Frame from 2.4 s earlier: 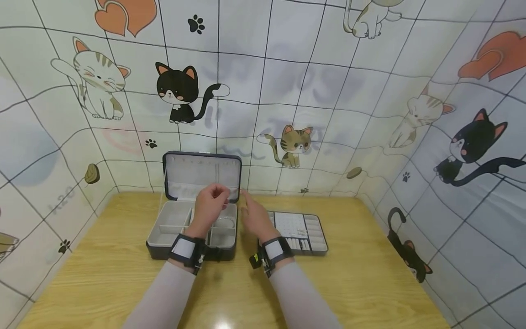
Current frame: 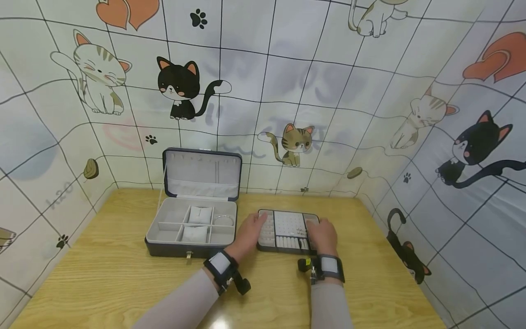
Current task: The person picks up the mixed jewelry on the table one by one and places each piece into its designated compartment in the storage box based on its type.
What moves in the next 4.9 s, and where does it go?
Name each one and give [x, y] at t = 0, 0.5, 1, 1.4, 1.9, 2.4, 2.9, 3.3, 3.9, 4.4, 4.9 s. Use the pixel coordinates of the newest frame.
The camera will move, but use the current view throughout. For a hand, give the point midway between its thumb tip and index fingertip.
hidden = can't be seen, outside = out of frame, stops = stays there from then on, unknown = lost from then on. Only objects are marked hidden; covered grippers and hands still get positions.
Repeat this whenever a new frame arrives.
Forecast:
gray compartmented jewelry tray: [288, 230] [289, 230] [289, 230] [290, 229] [290, 226] [292, 222] [291, 220] [290, 220] [285, 218] [279, 216] [274, 215]
left hand: [265, 214] [267, 224] [269, 227] [269, 227] [263, 223] [261, 220] [260, 216] [258, 217] [252, 213] [247, 210] [239, 210]

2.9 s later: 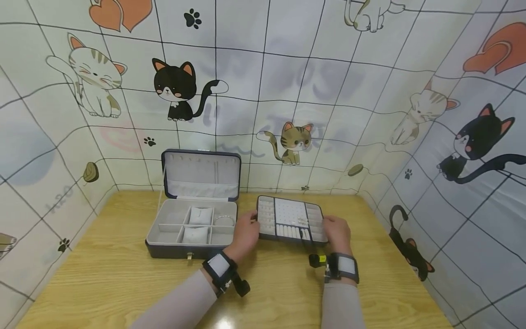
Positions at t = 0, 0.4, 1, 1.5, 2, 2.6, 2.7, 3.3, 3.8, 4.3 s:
gray compartmented jewelry tray: [291, 219] [290, 219] [284, 218] [279, 215] [273, 215] [266, 214] [265, 214] [255, 213] [248, 213] [238, 213]
left hand: [260, 216] [258, 216] [252, 213] [246, 210] [238, 210] [231, 210] [230, 210] [219, 210] [210, 212] [200, 211]
right hand: [328, 223] [326, 222] [321, 217] [316, 213] [310, 212] [303, 212] [302, 211] [294, 210] [286, 208] [278, 210]

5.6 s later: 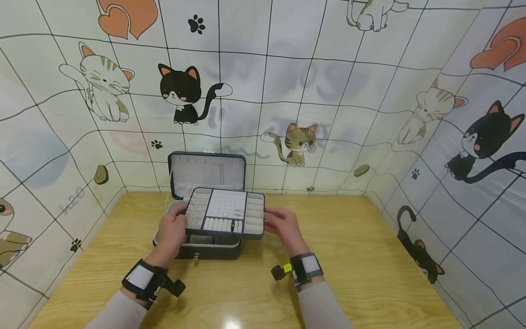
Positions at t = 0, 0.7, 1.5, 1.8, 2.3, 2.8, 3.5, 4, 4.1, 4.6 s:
gray compartmented jewelry tray: [225, 212] [216, 213] [209, 215] [207, 215] [204, 218] [202, 219] stops
left hand: [186, 210] [176, 212] [168, 212] [167, 210] [165, 211] [163, 214] [163, 216] [165, 216] [165, 217] [167, 222]
right hand: [268, 213] [257, 217] [249, 221] [248, 222] [245, 224] [243, 225] stops

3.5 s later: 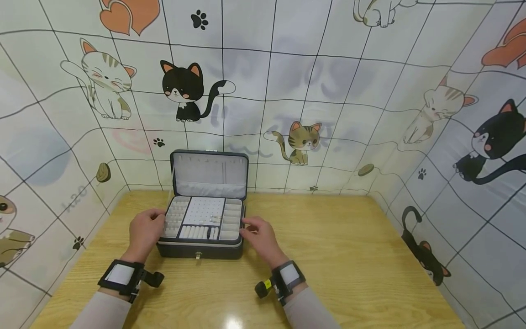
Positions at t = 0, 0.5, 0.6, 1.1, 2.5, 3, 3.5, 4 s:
left hand: [165, 214] [167, 215] [167, 215] [169, 221] [172, 228] [174, 231] [178, 227] [177, 223]

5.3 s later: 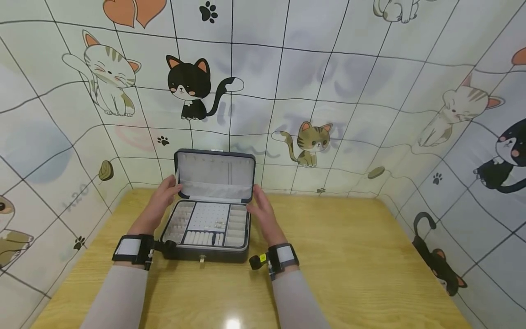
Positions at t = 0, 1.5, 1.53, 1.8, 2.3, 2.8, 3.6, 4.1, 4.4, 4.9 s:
navy jewelry box with hinged lid: [211, 201] [206, 212] [206, 212] [205, 215] [205, 220] [205, 222] [205, 225] [205, 227] [205, 227] hidden
left hand: [179, 180] [175, 195] [175, 195] [173, 199] [173, 206] [174, 212] [175, 224] [175, 230] [175, 231] unknown
right hand: [255, 194] [253, 199] [253, 199] [253, 202] [251, 208] [250, 215] [248, 229] [247, 234] [247, 235] unknown

